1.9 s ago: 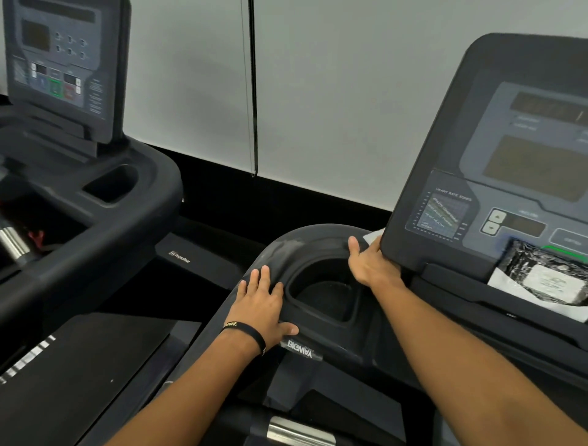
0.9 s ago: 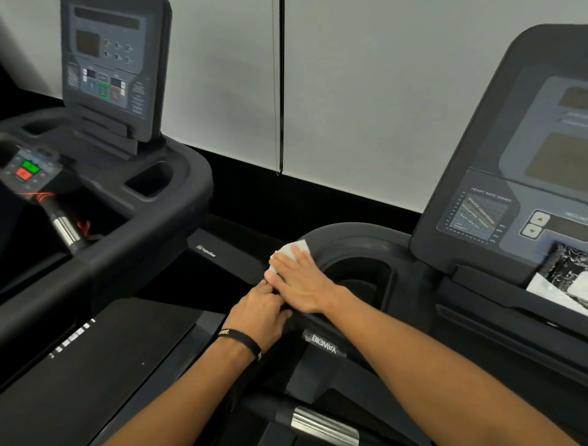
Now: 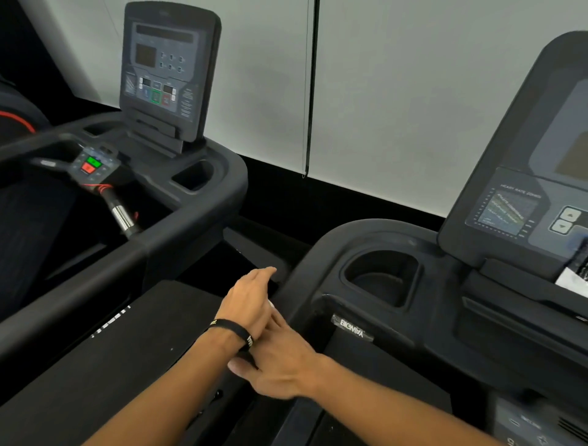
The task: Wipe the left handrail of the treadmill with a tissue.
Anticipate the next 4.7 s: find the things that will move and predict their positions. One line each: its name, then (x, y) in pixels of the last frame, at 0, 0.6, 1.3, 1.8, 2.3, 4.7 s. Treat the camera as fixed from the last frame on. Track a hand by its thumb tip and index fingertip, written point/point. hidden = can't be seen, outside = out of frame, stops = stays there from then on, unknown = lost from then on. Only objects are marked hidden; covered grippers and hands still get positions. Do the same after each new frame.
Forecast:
white tissue: (271, 304) (314, 260) (259, 333) (327, 278) (327, 281) (394, 286)
left hand: (267, 287)/(278, 270) (285, 327)/(280, 293) (244, 377)/(232, 337) (270, 342)/(255, 315) (274, 332)/(259, 308) (285, 323)/(300, 285)
right hand: (238, 350)/(237, 319) (300, 284)/(300, 256) (244, 377)/(245, 331) (320, 316)/(320, 279) (326, 322)/(323, 281) (418, 285)/(407, 286)

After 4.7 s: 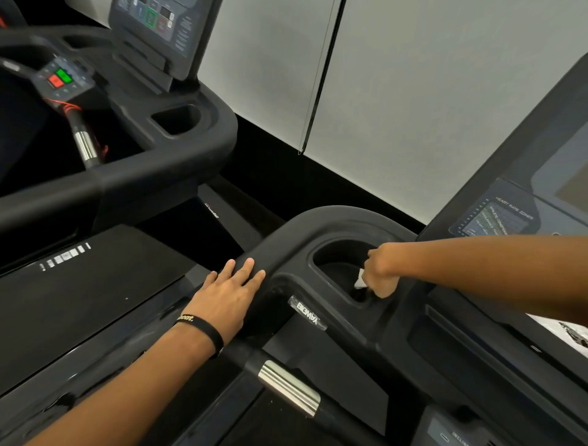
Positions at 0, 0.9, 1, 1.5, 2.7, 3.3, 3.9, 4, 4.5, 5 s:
white tissue: (361, 280) (342, 273) (344, 272) (359, 281) (355, 335) (302, 269) (278, 300) (266, 301) (253, 310) (269, 296)
left hand: (237, 294)/(262, 258) (238, 299)/(263, 259) (237, 300)/(262, 259) (235, 302)/(262, 260) (234, 303)/(262, 262) (231, 297)/(242, 268) (209, 299)/(240, 271) (209, 298)/(240, 270) (208, 302)/(228, 273) (206, 304)/(225, 272)
right hand: (385, 283)/(374, 282) (366, 263)/(351, 265) (371, 264)/(359, 266) (374, 278)/(370, 275) (375, 386)/(353, 346) (285, 298)/(291, 261) (254, 273)/(279, 283) (238, 283)/(270, 283) (237, 294)/(269, 292) (258, 281)/(264, 282)

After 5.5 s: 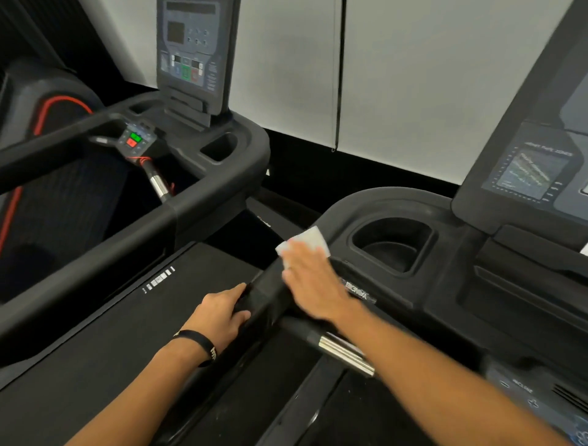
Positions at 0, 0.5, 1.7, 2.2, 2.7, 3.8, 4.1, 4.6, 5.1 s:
white tissue: (304, 246) (301, 248) (279, 256) (289, 250) (266, 269) (235, 296) (242, 287) (148, 386) (121, 407)
left hand: (247, 310)/(247, 283) (236, 327)/(224, 300) (201, 366)/(184, 330) (201, 367)/(182, 332) (161, 417)/(141, 371) (166, 415)/(149, 364) (165, 417)/(149, 369) outside/(121, 405) outside/(94, 439)
right hand: (290, 266)/(288, 246) (292, 274)/(280, 250) (283, 270)/(282, 252) (265, 272)/(276, 260) (254, 285)/(265, 276) (219, 324)/(230, 297) (234, 311)/(241, 283) (163, 419)/(151, 378) (113, 433)/(136, 407)

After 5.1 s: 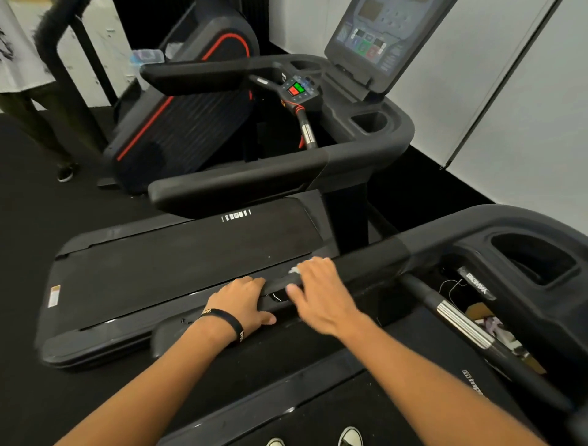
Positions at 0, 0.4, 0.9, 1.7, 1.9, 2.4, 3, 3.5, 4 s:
white tissue: (296, 270) (291, 272) (282, 272) (269, 278) (204, 302) (187, 314) (201, 300) (181, 324) (312, 271)
left hand: (276, 314)/(266, 283) (242, 330)/(229, 288) (202, 347)/(195, 306) (174, 349)/(171, 306) (147, 352)/(154, 310) (141, 345)/(154, 311) (141, 329)/(154, 311) (163, 296)/(180, 304) (207, 317)/(221, 295)
right hand: (293, 283)/(299, 277) (290, 292)/(291, 274) (246, 305)/(268, 282) (250, 296)/(272, 289) (177, 333)/(206, 309) (186, 344)/(197, 307) (175, 348)/(199, 310) (180, 367)/(188, 316) (286, 297)/(315, 274)

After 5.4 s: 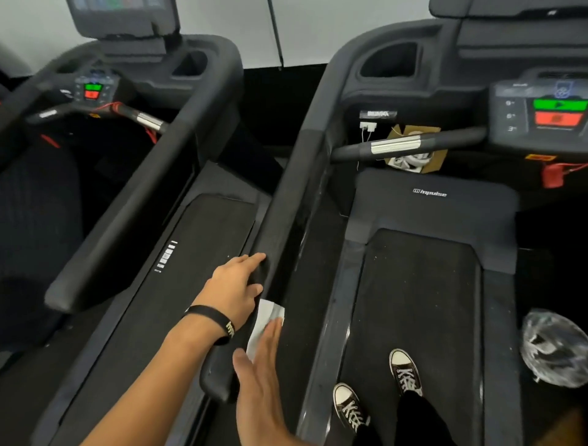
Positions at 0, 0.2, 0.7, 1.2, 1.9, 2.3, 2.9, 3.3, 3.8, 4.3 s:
white tissue: (266, 324) (288, 280) (323, 177) (276, 317) (334, 153) (297, 217) (332, 122) (308, 200) (332, 169) (320, 204)
left hand: (255, 281)/(262, 249) (247, 280)/(263, 248) (265, 268)/(273, 231) (264, 269)/(272, 233) (278, 251)/(283, 211) (276, 251)/(288, 214) (261, 256)/(275, 210) (268, 247)/(281, 208) (295, 198)/(302, 169) (291, 201)/(302, 170)
right hand: (236, 346)/(280, 315) (263, 285)/(295, 278) (308, 176)/(319, 175) (240, 343)/(291, 303) (319, 146)/(329, 154) (278, 245)/(299, 218) (311, 123)/(336, 123) (288, 214)/(315, 199) (320, 168)/(330, 175) (307, 200)/(319, 202)

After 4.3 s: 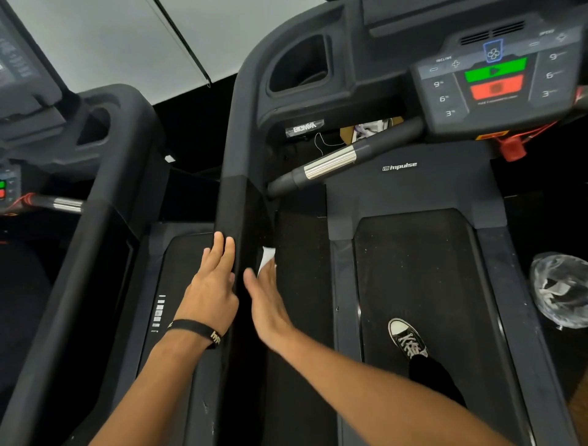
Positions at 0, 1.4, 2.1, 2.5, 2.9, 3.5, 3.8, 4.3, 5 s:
white tissue: (266, 258) (258, 290) (272, 223) (265, 248) (270, 234) (266, 251) (268, 238) (260, 254) (264, 262)
right hand: (247, 266)/(267, 252) (253, 326)/(256, 277) (275, 228)/(269, 220) (263, 255)/(260, 250) (271, 231)/(266, 236) (272, 248)/(269, 255) (271, 237)/(267, 243) (265, 250)/(264, 259) (265, 269)/(260, 255)

